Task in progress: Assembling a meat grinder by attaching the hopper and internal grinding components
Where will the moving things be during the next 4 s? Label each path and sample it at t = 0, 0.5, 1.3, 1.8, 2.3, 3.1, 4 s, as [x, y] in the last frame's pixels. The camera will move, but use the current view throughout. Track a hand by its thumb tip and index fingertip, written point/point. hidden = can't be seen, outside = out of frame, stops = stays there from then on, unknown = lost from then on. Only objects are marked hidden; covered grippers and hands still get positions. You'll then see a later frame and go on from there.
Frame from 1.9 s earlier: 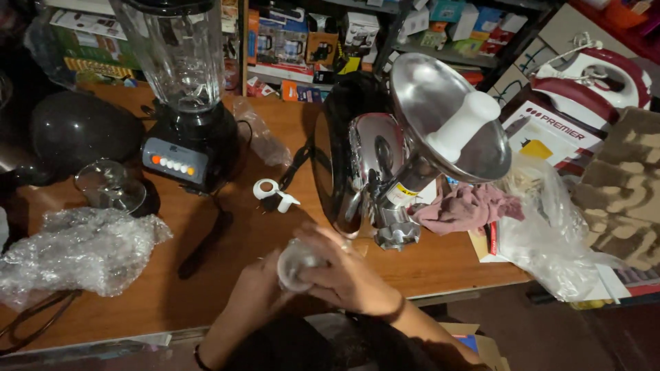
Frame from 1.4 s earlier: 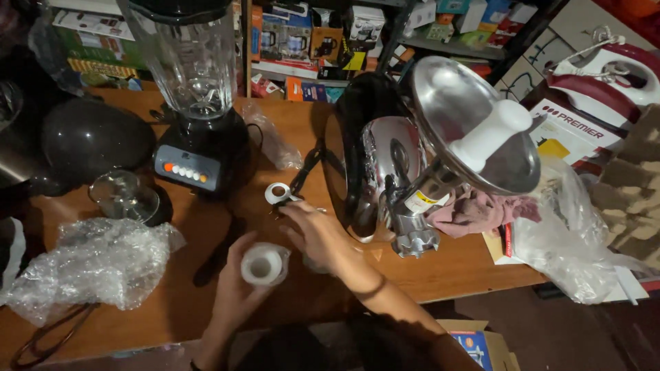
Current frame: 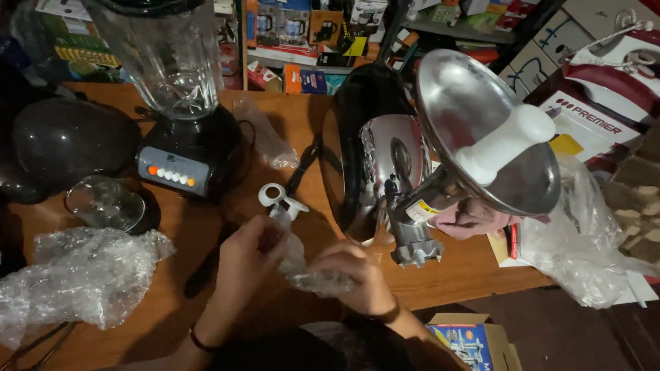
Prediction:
white sausage funnel in a clear bag: [288, 247] [300, 252] [329, 256] [323, 246] [312, 279] [296, 270] [291, 267]
white plastic ring nozzle: [271, 194] [271, 194] [277, 188] [262, 216] hidden hidden hidden
white slotted disc with cone: [295, 207] [295, 207] [295, 207] [295, 207] [294, 230] [284, 232] [313, 224]
small bag of metal grinding plates: [324, 282] [309, 296] [340, 282] [339, 268] [325, 277] [314, 261] [312, 249]
left hand: [283, 241]/[276, 235] [289, 252]/[281, 256] [273, 200]/[277, 189] [265, 226]/[254, 225] [292, 237]/[303, 211] [292, 242]/[286, 229] [301, 240]/[309, 242]
right hand: [314, 281]/[313, 269] [306, 292]/[299, 290] [335, 284]/[333, 258] [327, 270]/[332, 250] [333, 269]/[342, 260] [319, 248]/[327, 245] [317, 237]/[321, 217]

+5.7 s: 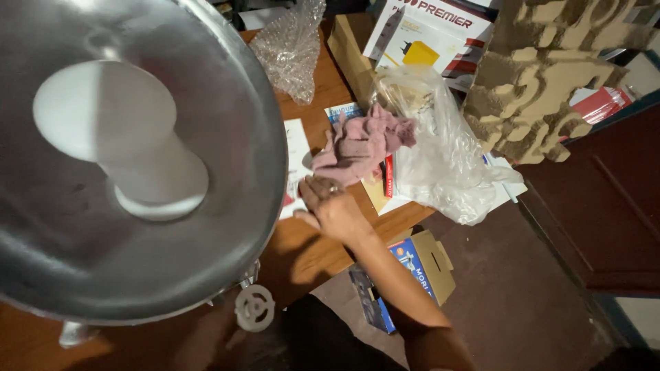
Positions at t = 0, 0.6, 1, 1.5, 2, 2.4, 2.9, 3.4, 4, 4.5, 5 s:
white plastic ring nozzle: hidden hidden hidden hidden hidden hidden hidden hidden [281, 341] outside [262, 370]
white slotted disc with cone: hidden [283, 291] [291, 287] [290, 270] [297, 282] [303, 281] [308, 279] [309, 279] [274, 300] [230, 309] [237, 306]
Morley instruction manual: [294, 170] [300, 237] [300, 237] [311, 212] [317, 209] [310, 203] stops
pink cloth: [363, 144] [361, 152] [350, 109] [336, 120] stops
right hand: [292, 216]/[299, 184] [324, 211]/[349, 175] [302, 142]/[313, 114] [335, 270]/[330, 233] [345, 255]/[369, 230] [331, 248]/[357, 234] [346, 234]/[356, 221] [349, 231]/[353, 222] [352, 228]/[355, 215] stops

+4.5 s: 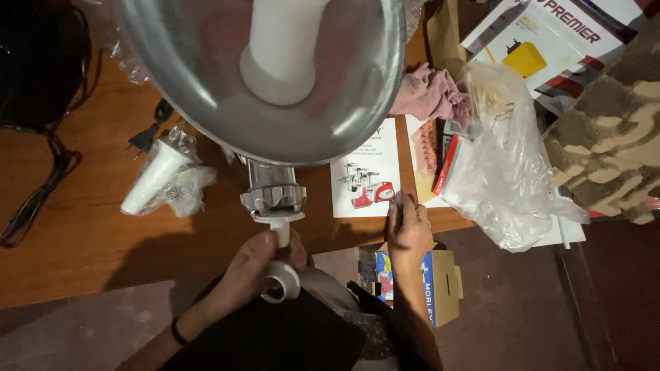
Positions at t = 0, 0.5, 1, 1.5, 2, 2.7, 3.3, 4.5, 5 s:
white sausage funnel in a clear bag: [154, 177] [154, 177] [154, 177] [154, 177] [154, 177] [154, 177] [154, 177] [154, 177] [162, 158]
white plastic ring nozzle: [279, 282] [286, 286] [284, 294] [291, 302] hidden hidden hidden hidden [206, 245]
white slotted disc with cone: [278, 221] [283, 222] [275, 222] [280, 226] [315, 263] [342, 253] [339, 249] [232, 245] [185, 249]
Morley instruction manual: [365, 169] [365, 169] [365, 169] [365, 169] [363, 169] [360, 182] stops
left hand: [270, 235]/[299, 266] [270, 231]/[307, 273] [261, 235]/[297, 253] [263, 239]/[293, 272] [319, 288]/[328, 288] [328, 258]/[331, 247] [330, 257]/[331, 239] [174, 183]/[150, 140] [181, 178]/[144, 142]
right hand: [394, 207]/[403, 193] [395, 207]/[403, 194] [394, 206]/[403, 194] [394, 207]/[403, 194] [393, 206]/[403, 192] [336, 267]/[338, 235] [379, 200]/[408, 190] [228, 257]/[231, 226] [198, 247]/[188, 216]

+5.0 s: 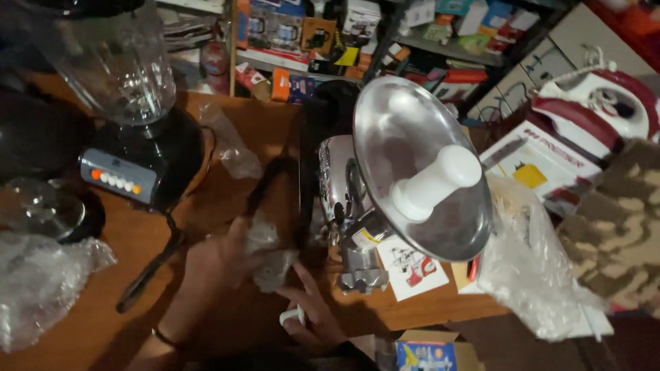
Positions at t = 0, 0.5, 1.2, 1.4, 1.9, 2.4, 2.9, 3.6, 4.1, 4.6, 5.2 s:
white sausage funnel in a clear bag: [260, 239] [217, 266] [212, 270] [218, 277] [239, 272] [247, 274] [247, 271] [213, 302] [207, 313] [201, 311] [204, 295]
white slotted disc with cone: [271, 321] [231, 322] [237, 322] [253, 311] [264, 303] [275, 298] [266, 293] [249, 278] [242, 274] [225, 285] [221, 270]
left hand: [265, 257]/[242, 225] [214, 284]/[203, 259] [228, 284]/[209, 242] [237, 282]/[215, 255] [226, 284]/[237, 275] [224, 284]/[232, 274] [216, 281]/[224, 280] [212, 277]/[217, 274] [202, 291]/[212, 284] [193, 294]/[200, 280] [197, 269]/[202, 270]
right hand: [286, 319]/[277, 291] [223, 326]/[215, 295] [234, 325]/[215, 295] [247, 318]/[231, 274] [257, 309]/[250, 266] [273, 304]/[259, 263] [256, 297]/[271, 288] [244, 298]/[243, 262] [239, 291]/[250, 277] [246, 287]/[233, 277] [237, 278]/[236, 265]

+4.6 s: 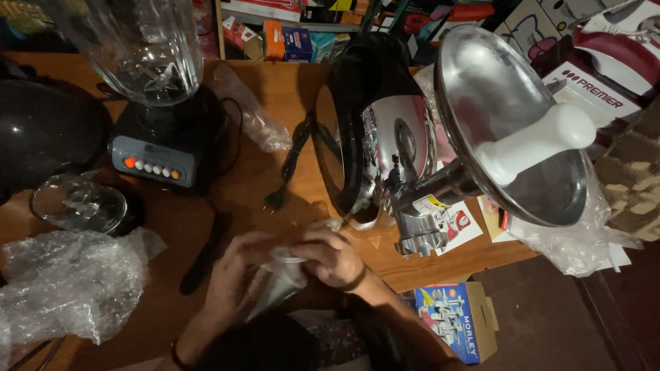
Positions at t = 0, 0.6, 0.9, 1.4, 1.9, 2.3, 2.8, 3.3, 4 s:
white sausage funnel in a clear bag: [276, 281] [276, 266] [277, 272] [275, 266] [274, 266] [278, 265] [280, 268] [261, 234] [253, 233]
white plastic ring nozzle: hidden hidden hidden [241, 313] [256, 302] [257, 303] hidden hidden hidden
white slotted disc with cone: [289, 255] [290, 241] [288, 241] [278, 248] [276, 253] [277, 258] [280, 265] [261, 230] [251, 229]
small bag of metal grinding plates: [326, 226] [326, 226] [326, 226] [326, 226] [326, 226] [326, 226] [326, 226] [326, 226] [315, 235]
left hand: [267, 267]/[270, 253] [259, 242]/[262, 243] [262, 250]/[263, 251] [282, 290]/[280, 270] [280, 277]/[279, 246] [283, 292]/[279, 240] [285, 288]/[283, 246] [275, 248]/[252, 209] [267, 241]/[253, 213]
right hand: [308, 254]/[295, 246] [306, 247]/[304, 235] [309, 251]/[299, 241] [300, 253]/[290, 248] [299, 263]/[290, 257] [305, 273]/[298, 266] [317, 288]/[312, 266] [284, 284]/[284, 266] [303, 256]/[306, 226]

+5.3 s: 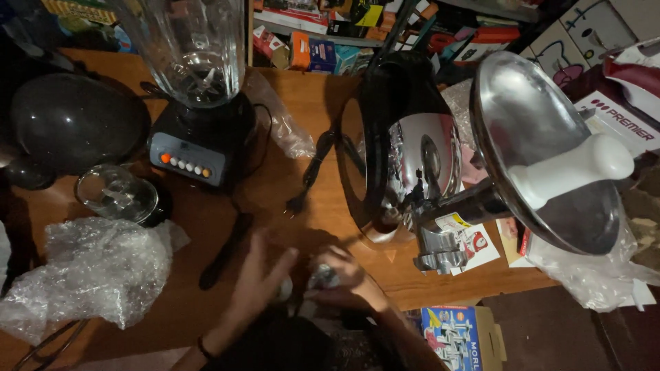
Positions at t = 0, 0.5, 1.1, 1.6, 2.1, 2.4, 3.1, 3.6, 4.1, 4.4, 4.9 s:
white sausage funnel in a clear bag: [286, 289] [305, 275] [313, 286] [321, 279] [349, 285] [346, 281] [331, 249] [305, 266] [303, 247] hidden hidden
small bag of metal grinding plates: [323, 276] [323, 286] [341, 268] [356, 266] [389, 271] [384, 266] hidden hidden hidden hidden hidden
bubble wrap bag: [95, 275] [95, 275] [95, 275] [187, 260] [265, 250] [265, 250] [299, 255] [298, 226] [289, 233] [290, 225] [286, 248]
left hand: [291, 253]/[278, 229] [312, 271]/[309, 250] [133, 251]/[29, 247] [159, 287]/[163, 256] [252, 254]/[242, 221] [233, 242]/[204, 229] [262, 252]/[281, 235] [302, 283]/[308, 238] [272, 255]/[289, 241] [287, 255]/[299, 221] [284, 285]/[291, 245]
right hand: [310, 289]/[315, 264] [304, 280]/[305, 264] [329, 273]/[332, 263] [343, 268]/[349, 257] [375, 275]/[372, 258] [371, 269]/[370, 253] [342, 283]/[355, 268] [310, 283]/[314, 266] [311, 259]/[314, 241] [310, 251]/[317, 237] [306, 269]/[321, 265]

